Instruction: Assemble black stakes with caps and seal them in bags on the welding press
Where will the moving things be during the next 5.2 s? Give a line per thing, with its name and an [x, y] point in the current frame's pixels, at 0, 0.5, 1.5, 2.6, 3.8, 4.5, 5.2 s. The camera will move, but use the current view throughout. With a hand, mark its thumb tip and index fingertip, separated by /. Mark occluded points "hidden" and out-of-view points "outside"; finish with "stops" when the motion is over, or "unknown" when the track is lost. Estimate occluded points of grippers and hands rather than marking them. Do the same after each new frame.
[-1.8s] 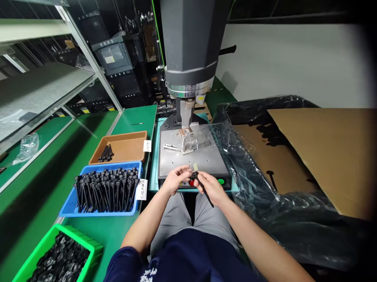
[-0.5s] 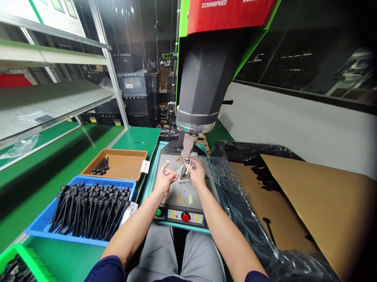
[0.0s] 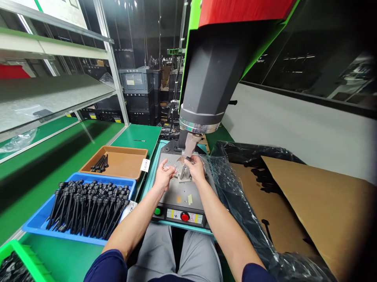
left hand: [177, 167]/[167, 160] [176, 165]/[167, 158] [178, 172]/[171, 162] [175, 177]/[165, 168] [175, 162]/[172, 156] [175, 159]/[172, 155] [160, 178]/[157, 171]
right hand: [185, 160]/[189, 156] [186, 159]/[187, 157] [210, 171]/[206, 171] [214, 182]/[210, 183] [214, 180]/[213, 176] [212, 178]/[212, 174] [217, 203]/[219, 198]

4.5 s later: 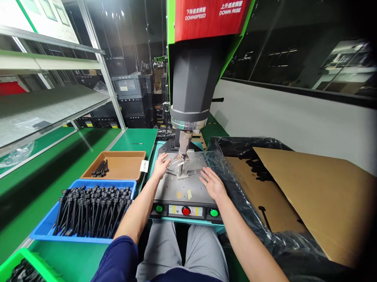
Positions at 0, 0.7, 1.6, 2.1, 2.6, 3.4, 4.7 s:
black plastic stake: [181, 165] [181, 165] [181, 165] [181, 165] [181, 165] [181, 165] [188, 194]
left hand: [171, 158]/[169, 154] [159, 176]/[156, 170] [156, 206]/[152, 196] [155, 202]/[152, 195] [166, 164]/[168, 168] [175, 162]/[172, 159] [174, 164]/[169, 161]
right hand: [208, 172]/[207, 168] [214, 194]/[216, 190] [215, 211]/[220, 201] [214, 210]/[220, 201] [202, 195]/[202, 191] [187, 161]/[188, 159] [191, 179]/[190, 179]

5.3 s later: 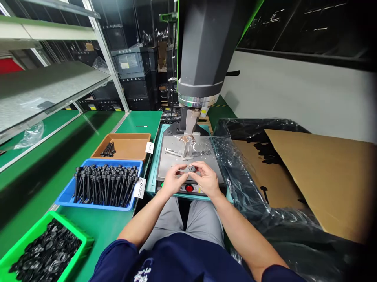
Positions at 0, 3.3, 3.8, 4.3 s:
small black cap: hidden [97, 203] [177, 187] [183, 187]
left hand: [188, 173]/[187, 165] [95, 205]/[92, 206] [177, 192]/[173, 184] [183, 193]/[181, 187]

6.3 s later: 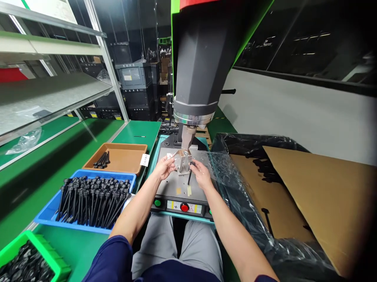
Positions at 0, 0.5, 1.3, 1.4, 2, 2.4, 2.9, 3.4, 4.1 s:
black plastic stake: [190, 172] [185, 161] stops
small black cap: [192, 163] [188, 154] [186, 152] [186, 153] hidden hidden hidden hidden hidden
left hand: [175, 158]/[173, 155] [175, 153]/[173, 149] [172, 153]/[169, 148] [170, 153]/[168, 148] [164, 149]/[161, 145] [160, 149]/[157, 145] [163, 152]/[159, 148] [163, 154]/[159, 150] [154, 166]/[149, 162]
right hand: [191, 165]/[191, 161] [186, 155]/[187, 152] [185, 154]/[186, 148] [186, 163]/[190, 153] [202, 154]/[200, 154] [204, 154]/[201, 155] [203, 157]/[201, 158] [204, 157]/[202, 159] [216, 186]/[216, 186]

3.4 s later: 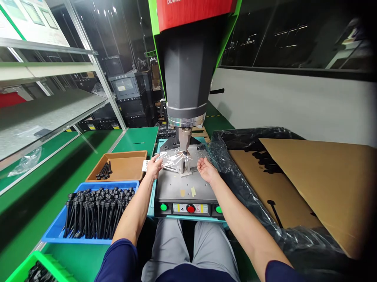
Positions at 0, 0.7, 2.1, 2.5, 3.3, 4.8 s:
black plastic stake: [184, 164] [184, 164] [184, 164] [184, 164] [184, 166] [193, 183]
left hand: [163, 158]/[159, 155] [156, 171]/[150, 168] [160, 203]/[155, 196] [168, 178]/[164, 175] [168, 164]/[163, 161] [169, 181]/[163, 175]
right hand: [203, 157]/[202, 159] [218, 184]/[219, 184] [220, 209]/[230, 197] unknown

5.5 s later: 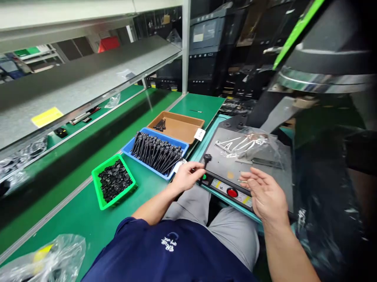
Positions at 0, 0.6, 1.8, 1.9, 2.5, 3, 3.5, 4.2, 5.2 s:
black plastic stake: [204, 166] [138, 144] hidden hidden hidden hidden hidden hidden hidden
small black cap: hidden hidden hidden hidden [166, 156] [228, 170] [234, 179] [239, 180] [264, 173]
black plastic stake: hidden hidden hidden hidden hidden [266, 209] [235, 186] [238, 187] [260, 190]
left hand: [206, 171]/[207, 170] [137, 146]/[138, 146] [127, 177]/[125, 174] [125, 177]/[125, 175] [169, 158]/[167, 154] [228, 175]/[227, 168] [231, 182]/[232, 177] [235, 182]/[236, 179] [236, 167]/[232, 166]
right hand: [247, 177]/[250, 169] [240, 180]/[238, 178] unknown

